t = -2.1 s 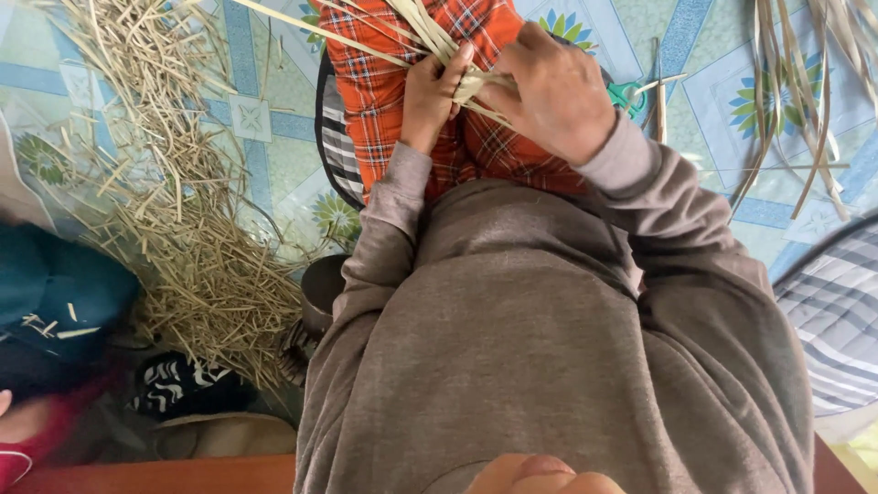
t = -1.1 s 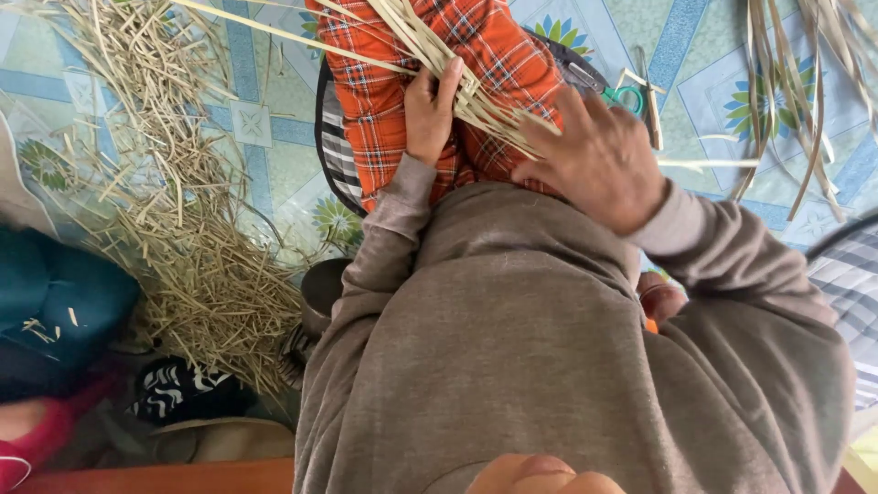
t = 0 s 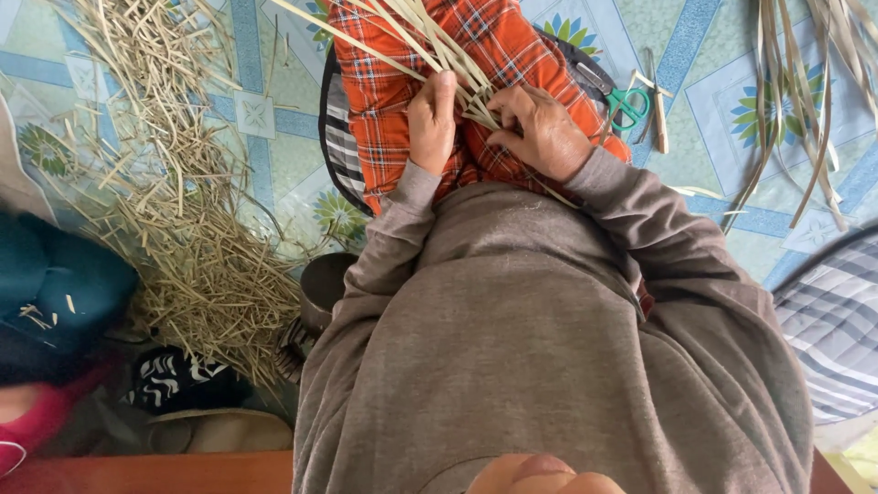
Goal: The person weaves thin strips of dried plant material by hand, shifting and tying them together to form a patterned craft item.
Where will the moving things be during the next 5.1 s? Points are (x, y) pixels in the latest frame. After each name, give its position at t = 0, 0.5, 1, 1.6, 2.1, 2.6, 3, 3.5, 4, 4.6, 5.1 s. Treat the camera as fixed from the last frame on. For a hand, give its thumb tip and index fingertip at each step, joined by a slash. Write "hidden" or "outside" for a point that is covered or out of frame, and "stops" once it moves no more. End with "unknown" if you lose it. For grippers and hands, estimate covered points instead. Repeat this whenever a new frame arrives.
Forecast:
partly woven bundle of dried strips: (475, 104) (483, 109) (478, 106) (468, 98) (468, 95) (476, 98) (475, 95) (483, 101) (488, 96) (496, 92) (501, 91)
left hand: (453, 79)/(466, 84) (481, 88)/(476, 80) (473, 85)/(471, 80) (465, 87)/(460, 76) (464, 82)/(461, 78) (428, 63)/(425, 60) (399, 90)/(338, 70) (440, 30)/(432, 14) (444, 56)/(450, 53) (454, 49)/(462, 53) (465, 54)/(473, 66)
right hand: (492, 137)/(495, 107) (492, 133)/(508, 131) (491, 105)/(504, 109) (471, 95)/(479, 86) (476, 85)/(480, 79) (488, 109)/(490, 99) (487, 113)/(487, 80) (495, 112)/(484, 82) (507, 104)/(495, 71) (513, 104)/(504, 74) (519, 102)/(508, 72)

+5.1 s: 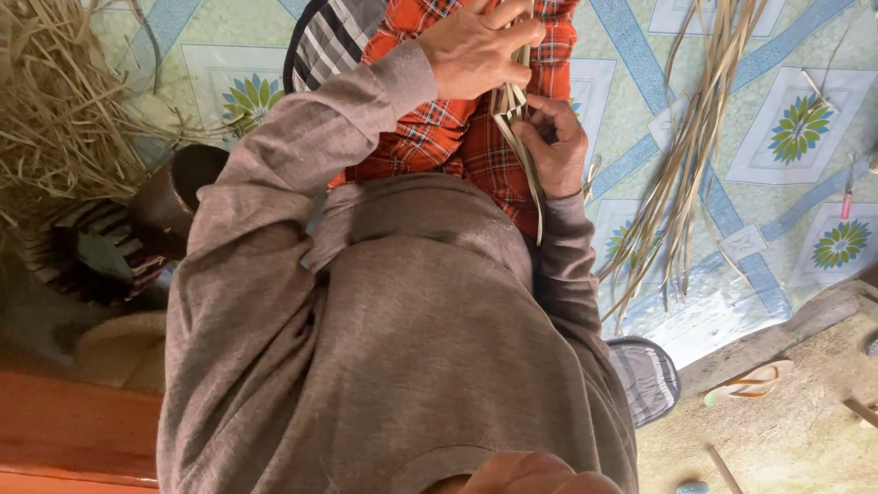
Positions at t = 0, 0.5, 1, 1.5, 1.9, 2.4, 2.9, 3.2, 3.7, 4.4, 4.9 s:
partly woven bundle of dried strips: (510, 110) (511, 110) (508, 109) (508, 95) (456, 70) (427, 47) (423, 38) (419, 36) (424, 39) (421, 52) (432, 50)
right hand: (515, 129)/(528, 101) (514, 128)/(527, 98) (512, 126)/(533, 99) (530, 122)/(549, 91) (563, 142)/(577, 130) (519, 210)/(520, 204) (542, 215)/(538, 216) (596, 206)/(598, 203) (540, 229)/(532, 207) (516, 257)/(509, 246) (597, 286)/(592, 281)

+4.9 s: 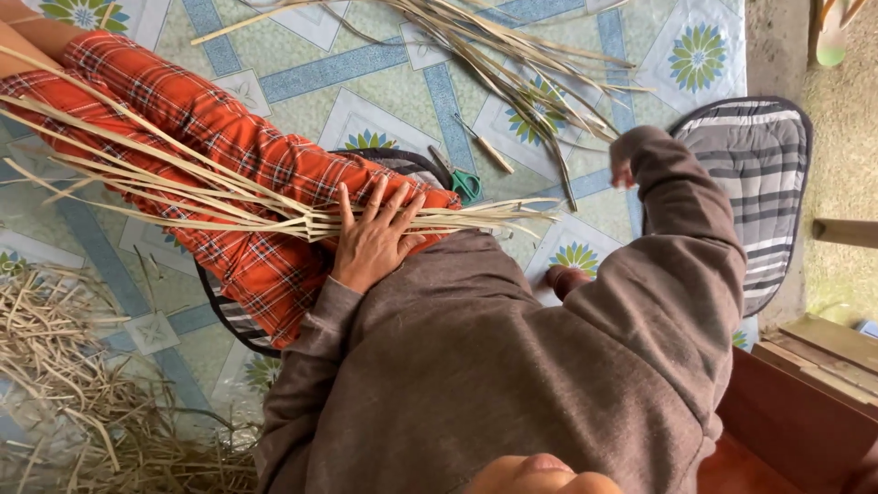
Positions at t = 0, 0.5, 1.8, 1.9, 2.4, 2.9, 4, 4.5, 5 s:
partly woven bundle of dried strips: (310, 224) (316, 221) (303, 206) (293, 209) (277, 231) stops
single long dried strip: hidden hidden hidden (375, 175) (176, 276) (230, 304) (187, 363) (197, 272) (304, 260)
left hand: (427, 240)/(424, 196) (426, 238)/(421, 204) (376, 199)/(376, 181) (362, 192)/(364, 181) outside (92, 377)/(94, 378) (42, 430)/(59, 416) (56, 452)/(73, 454) (282, 275)/(293, 262)
right hand: (579, 174)/(577, 171) (494, 44)/(493, 42) (430, 74)/(451, 100) (384, 162)/(384, 168) (381, 161)/(380, 165) (397, 25)/outside (313, 300)/(320, 311) (463, 151)/(463, 170) (329, 251)/(336, 258)

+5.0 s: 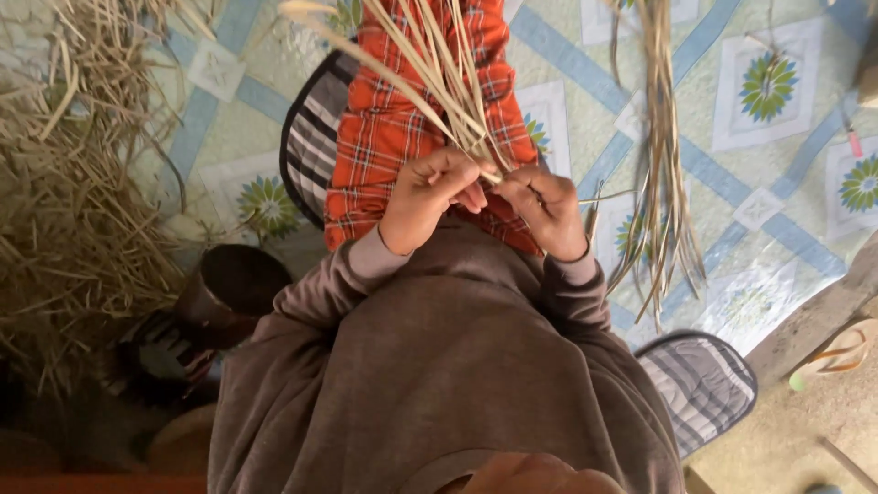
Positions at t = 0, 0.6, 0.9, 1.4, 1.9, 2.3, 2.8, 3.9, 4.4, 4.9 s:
single long dried strip: (487, 173) (438, 141) (509, 173) (504, 139) (490, 136) (487, 122) (483, 145) (426, 93) (472, 115) (405, 98)
left hand: (469, 166)/(482, 166) (418, 135)/(426, 135) (503, 187)/(497, 194) (419, 145)/(419, 150) (326, 103)/(341, 107) (409, 121)/(411, 119) (469, 139)/(477, 143) (353, 66)/(357, 66) (457, 114)/(455, 112) (361, 93)/(362, 100)
right hand: (507, 186)/(502, 195) (568, 157)/(548, 161) (505, 181)/(487, 159) (580, 140)/(571, 131) (606, 148)/(607, 137) (646, 141)/(681, 139) (491, 150)/(490, 146) (575, 145)/(574, 146) (513, 124)/(525, 105) (576, 127)/(565, 110)

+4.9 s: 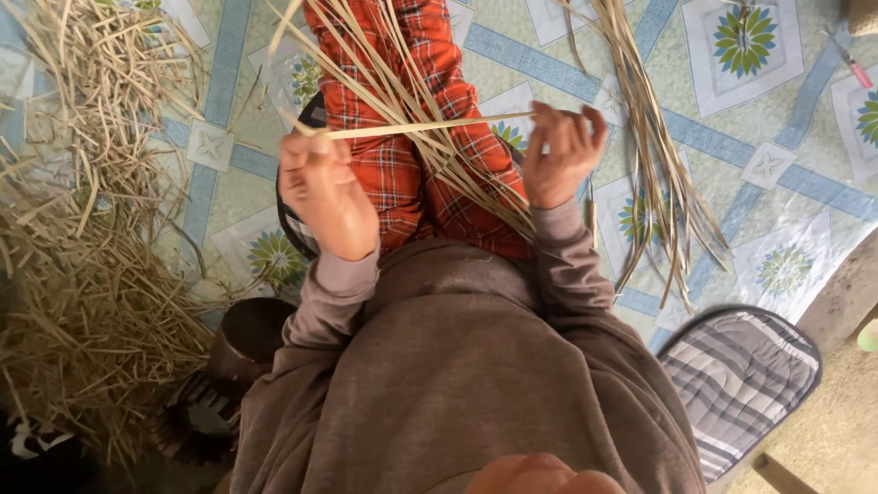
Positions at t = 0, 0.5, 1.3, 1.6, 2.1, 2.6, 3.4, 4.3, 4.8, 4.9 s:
single long dried strip: (370, 132) (449, 148) (377, 145) (373, 144) (376, 128) (415, 145) (418, 165) (429, 189) (459, 174) (457, 177)
left hand: (322, 139)/(324, 145) (444, 146)/(441, 153) (327, 141)/(329, 150) (311, 140)/(314, 144) (298, 127)/(303, 132) (377, 115)/(378, 112) (350, 170)/(352, 176) (386, 188)/(384, 186) (460, 178)/(450, 172) (459, 180)/(449, 177)
right hand: (550, 120)/(534, 106) (527, 137)/(514, 132) (533, 163)/(531, 170) (535, 159)/(535, 166) (570, 139)/(571, 143) (580, 113)/(584, 101) (611, 120)/(602, 128) (449, 173)/(453, 174) (461, 169)/(462, 170) (459, 175)/(462, 177)

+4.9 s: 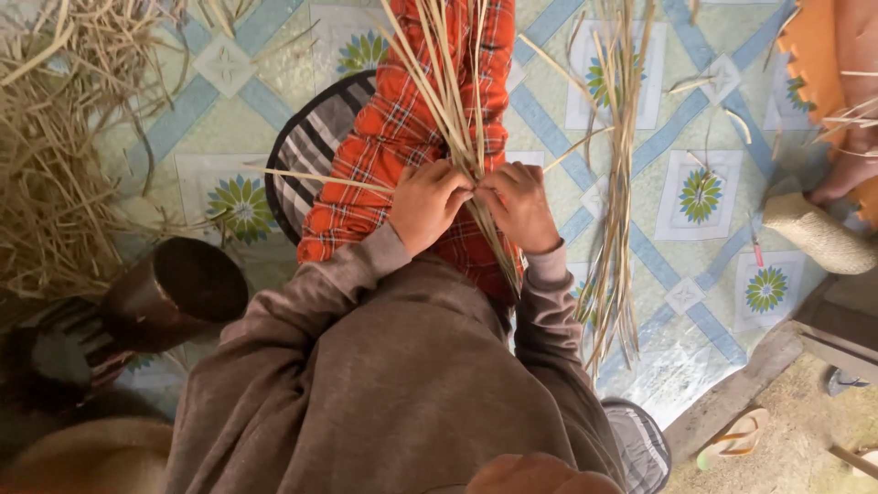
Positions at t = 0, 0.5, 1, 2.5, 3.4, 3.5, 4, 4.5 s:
single long dried strip: (473, 189) (478, 215) (480, 211) (473, 194) (452, 188) (453, 188) (451, 184) (451, 177)
left hand: (471, 193)/(465, 186) (466, 216)/(461, 217) (415, 214)/(410, 216) (459, 187)/(456, 194) (441, 193)/(436, 191) (444, 193)/(438, 190) (445, 188)/(434, 189) (448, 180)/(443, 177)
right hand: (478, 188)/(482, 191) (529, 198)/(533, 199) (616, 202)/(623, 201) (498, 187)/(499, 180) (468, 181)/(471, 180) (468, 180)/(471, 179) (462, 179)/(466, 176) (461, 174)/(462, 172)

